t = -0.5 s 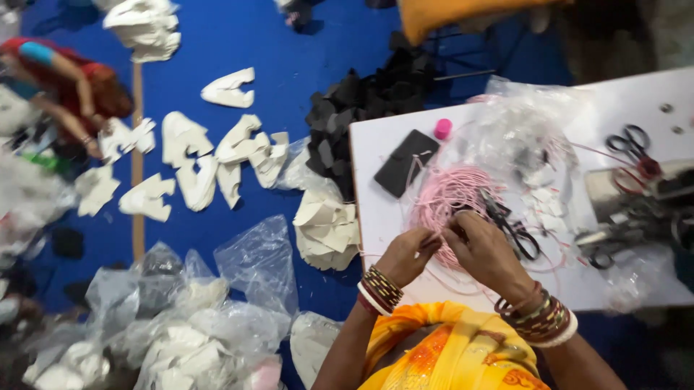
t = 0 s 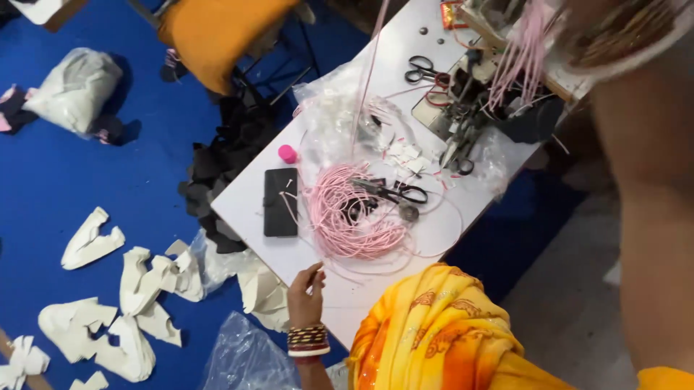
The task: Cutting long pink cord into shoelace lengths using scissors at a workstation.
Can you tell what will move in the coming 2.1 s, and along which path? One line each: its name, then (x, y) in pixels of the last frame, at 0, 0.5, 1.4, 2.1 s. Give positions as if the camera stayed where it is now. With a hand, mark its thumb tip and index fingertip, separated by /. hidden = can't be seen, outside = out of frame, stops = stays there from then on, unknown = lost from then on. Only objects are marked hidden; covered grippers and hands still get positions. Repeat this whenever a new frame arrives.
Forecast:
pink cord length: hidden hidden (350, 174) (310, 157)
left hand: (320, 274)/(321, 263) (318, 272)/(320, 265) (293, 264)/(296, 260) (290, 270)/(293, 267)

